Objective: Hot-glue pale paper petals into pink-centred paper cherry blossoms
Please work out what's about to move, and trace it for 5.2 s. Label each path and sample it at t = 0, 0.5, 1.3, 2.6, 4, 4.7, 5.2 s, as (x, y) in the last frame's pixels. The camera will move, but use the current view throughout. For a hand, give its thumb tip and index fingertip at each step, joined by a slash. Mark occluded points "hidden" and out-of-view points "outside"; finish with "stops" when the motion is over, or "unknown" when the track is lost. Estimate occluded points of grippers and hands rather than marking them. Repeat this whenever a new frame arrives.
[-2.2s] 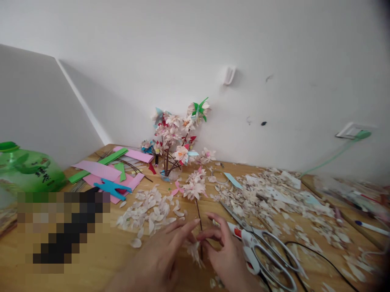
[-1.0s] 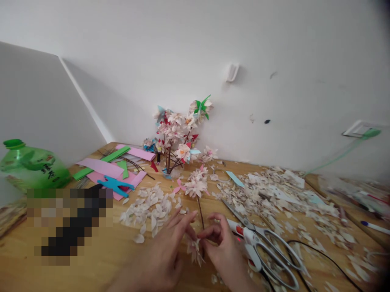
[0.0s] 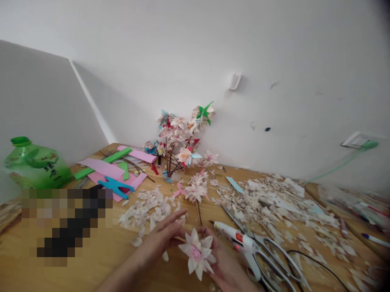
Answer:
pink-centred paper blossom: (197, 253) (196, 259) (196, 262) (199, 283) (176, 260) stops
left hand: (183, 221)/(187, 210) (190, 233)/(185, 211) (195, 237)/(187, 218) (164, 242)/(166, 214) (138, 194)/(155, 199) (152, 203)/(170, 211) (155, 207)/(157, 203)
right hand: (199, 239)/(198, 236) (195, 249)/(198, 236) (194, 252)/(198, 239) (200, 272)/(201, 255) (191, 268)/(178, 245) (172, 244)/(174, 222) (176, 241)/(186, 223)

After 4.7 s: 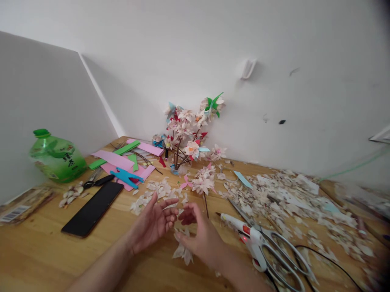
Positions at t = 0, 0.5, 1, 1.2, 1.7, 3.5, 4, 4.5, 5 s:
white hot glue gun: (247, 232) (247, 232) (247, 232) (247, 232) (247, 232) hidden (213, 246) (212, 248) (210, 248)
pale paper petal: hidden hidden (183, 221) (183, 224) (179, 226) (178, 212) stops
left hand: (161, 193)/(178, 201) (163, 197)/(166, 194) (180, 220)/(178, 209) (182, 221)/(176, 207) (181, 220)/(174, 208) (177, 211)/(167, 201) (179, 212)/(169, 202) stops
right hand: (180, 232)/(182, 212) (184, 228)/(193, 213) (192, 228)/(189, 219) (190, 224)/(193, 213) (182, 220)/(189, 211) unknown

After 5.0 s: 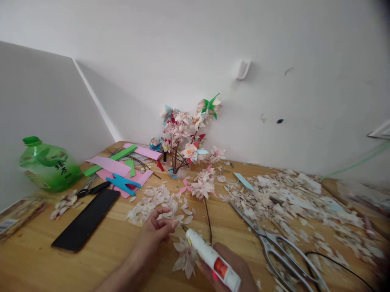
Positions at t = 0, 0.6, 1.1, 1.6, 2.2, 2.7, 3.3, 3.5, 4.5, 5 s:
pink-centred paper blossom: (186, 256) (186, 256) (186, 256) (186, 256) (186, 256) (186, 256) (186, 256) (186, 256) (207, 250) (204, 262)
white hot glue gun: (213, 260) (214, 260) (216, 259) (216, 260) (218, 258) (250, 237) (246, 236) (249, 238) stops
pale paper petal: (178, 219) (178, 219) (179, 219) (178, 219) (178, 220) (177, 220) (173, 212) (175, 218) (175, 219) (192, 245)
left hand: (178, 220)/(168, 211) (178, 220)/(166, 213) (179, 222)/(165, 215) (178, 221)/(164, 216) (179, 223)/(163, 215) (173, 220)/(163, 214) (172, 216)/(163, 213) (174, 217)/(164, 213) (176, 221)/(165, 214) (193, 244)/(183, 226)
right hand: (204, 261)/(212, 270) (203, 263)/(211, 272) (204, 259)/(213, 270) (205, 260)/(214, 271) (205, 258)/(212, 269) (240, 239)/(242, 234) (245, 239)/(260, 220) (199, 255)/(198, 245) (208, 239)/(207, 241) (201, 253)/(201, 241)

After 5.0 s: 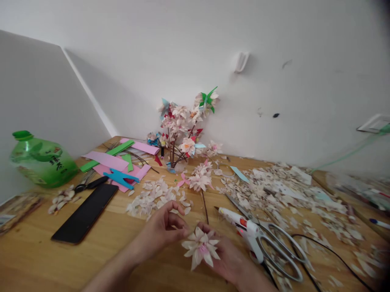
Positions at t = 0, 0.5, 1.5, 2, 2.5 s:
pink-centred paper blossom: (201, 248) (200, 249) (198, 239) stops
left hand: (191, 233)/(181, 216) (193, 237)/(182, 217) (178, 213)/(187, 206) (178, 213)/(187, 207) (177, 213)/(183, 200)
right hand: (198, 241)/(198, 230) (198, 238)/(199, 236) (198, 230)/(200, 228) stops

